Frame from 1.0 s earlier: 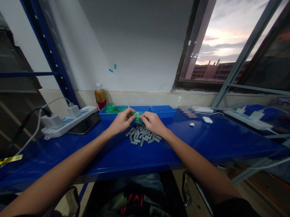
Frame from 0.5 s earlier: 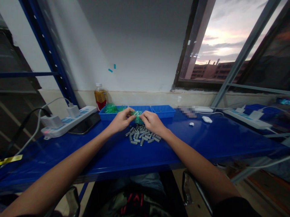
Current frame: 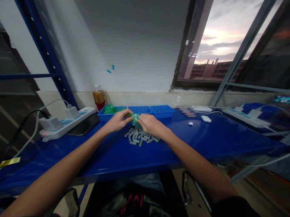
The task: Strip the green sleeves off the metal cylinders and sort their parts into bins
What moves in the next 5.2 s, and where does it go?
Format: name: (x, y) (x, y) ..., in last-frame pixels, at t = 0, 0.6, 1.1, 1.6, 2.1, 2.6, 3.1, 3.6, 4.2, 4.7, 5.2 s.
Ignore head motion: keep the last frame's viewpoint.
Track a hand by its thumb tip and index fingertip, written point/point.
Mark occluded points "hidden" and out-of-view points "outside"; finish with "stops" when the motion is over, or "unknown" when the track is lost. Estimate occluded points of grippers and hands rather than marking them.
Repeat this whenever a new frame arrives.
small green plastic bag: (135, 119) (134, 121) (131, 121) (96, 101) (109, 109) (110, 109) (108, 106) (109, 107) (110, 109) stops
left hand: (133, 118)/(133, 117) (133, 120)/(133, 118) (130, 118)/(129, 117) (94, 105)/(89, 101) (106, 113)/(108, 110) (108, 110)/(109, 107) (104, 104)/(105, 102) (104, 104)/(106, 102) (105, 107)/(107, 105) stops
right hand: (137, 122)/(139, 123) (136, 123)/(137, 126) (134, 122)/(136, 127) (154, 108)/(153, 102) (154, 113)/(148, 111) (149, 118)/(142, 118) (142, 121)/(140, 122) (141, 123)/(140, 123) (140, 125)/(140, 126) stops

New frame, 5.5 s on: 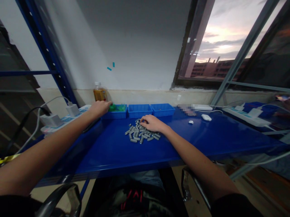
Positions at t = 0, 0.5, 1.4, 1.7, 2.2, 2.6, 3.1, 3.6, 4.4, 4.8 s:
left hand: (108, 107)/(111, 104) (106, 108)/(110, 101) (107, 108)/(113, 100) (107, 108)/(114, 102) (108, 107)/(114, 104) (129, 126)/(133, 125) (138, 122)/(135, 118) (136, 121)/(132, 117) (135, 122)/(135, 122) (135, 121)/(136, 120)
right hand: (141, 124)/(141, 124) (142, 124)/(141, 124) (141, 125)/(141, 124) (141, 125)/(141, 124) (141, 125)/(140, 125) (138, 124)/(138, 123) (135, 125)/(133, 120) (137, 122)/(134, 122) (138, 120)/(137, 119) (136, 120)/(137, 123)

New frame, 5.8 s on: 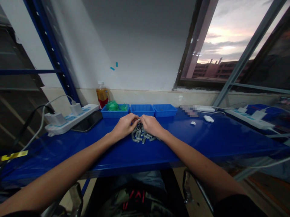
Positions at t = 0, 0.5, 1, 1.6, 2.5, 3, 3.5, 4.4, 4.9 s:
silver metal cylinder: (140, 118) (140, 119) (139, 119) (146, 114) (162, 109) hidden hidden hidden hidden
silver metal cylinder: hidden hidden hidden (129, 132) (130, 130) (134, 123) (137, 119) stops
left hand: (139, 121)/(139, 121) (138, 118)/(136, 123) (138, 121)/(138, 120) (134, 117)/(134, 120) (128, 131)/(128, 131) (134, 119)/(131, 125) (136, 121)/(136, 120) (137, 124)/(138, 117) (137, 120)/(136, 122)
right hand: (140, 119)/(141, 123) (139, 121)/(139, 120) (139, 119)/(141, 123) (145, 115)/(146, 115) (159, 109)/(160, 110) (136, 127)/(136, 122) (139, 122)/(140, 122) stops

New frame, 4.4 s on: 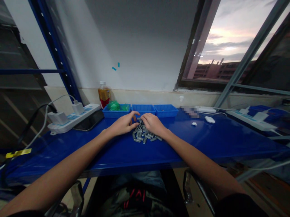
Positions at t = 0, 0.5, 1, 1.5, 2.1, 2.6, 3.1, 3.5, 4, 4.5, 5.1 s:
silver metal cylinder: (139, 119) (140, 119) (154, 109) (155, 108) hidden hidden hidden hidden hidden hidden hidden
silver metal cylinder: hidden hidden hidden (135, 127) (137, 117) (139, 119) (140, 117) (140, 118) (140, 118) (138, 117) (164, 109)
left hand: (138, 123)/(140, 117) (138, 119)/(137, 121) (135, 128)/(136, 129) (133, 128)/(134, 129) (135, 119)/(134, 120) (140, 120)/(138, 121) (140, 120)/(140, 119) (140, 120)/(140, 119) (138, 121)/(140, 117) (138, 117)/(136, 122) (133, 130)/(135, 130)
right hand: (141, 119)/(141, 121) (140, 120)/(141, 119) (156, 108)/(156, 111) (157, 108)/(157, 110) (139, 118)/(141, 120) (141, 118)/(141, 120) (140, 117)/(141, 121) (141, 118)/(141, 121) (141, 117)/(141, 120) (139, 121)/(138, 119) (163, 110)/(164, 110)

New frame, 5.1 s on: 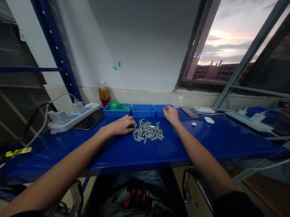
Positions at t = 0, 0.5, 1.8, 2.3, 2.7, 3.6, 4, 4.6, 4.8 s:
silver metal cylinder: hidden (135, 125) (139, 120) (140, 118) stops
left hand: (133, 130)/(136, 129) (132, 127)/(134, 127) (139, 123)/(137, 122) (140, 120)/(139, 119) stops
right hand: (164, 110)/(165, 111) (152, 113)/(152, 114) (141, 126)/(140, 122) (141, 121)/(141, 120) (141, 120)/(141, 122) (142, 119)/(142, 123) (142, 120)/(140, 117) (142, 118)/(142, 121) (143, 117)/(142, 119)

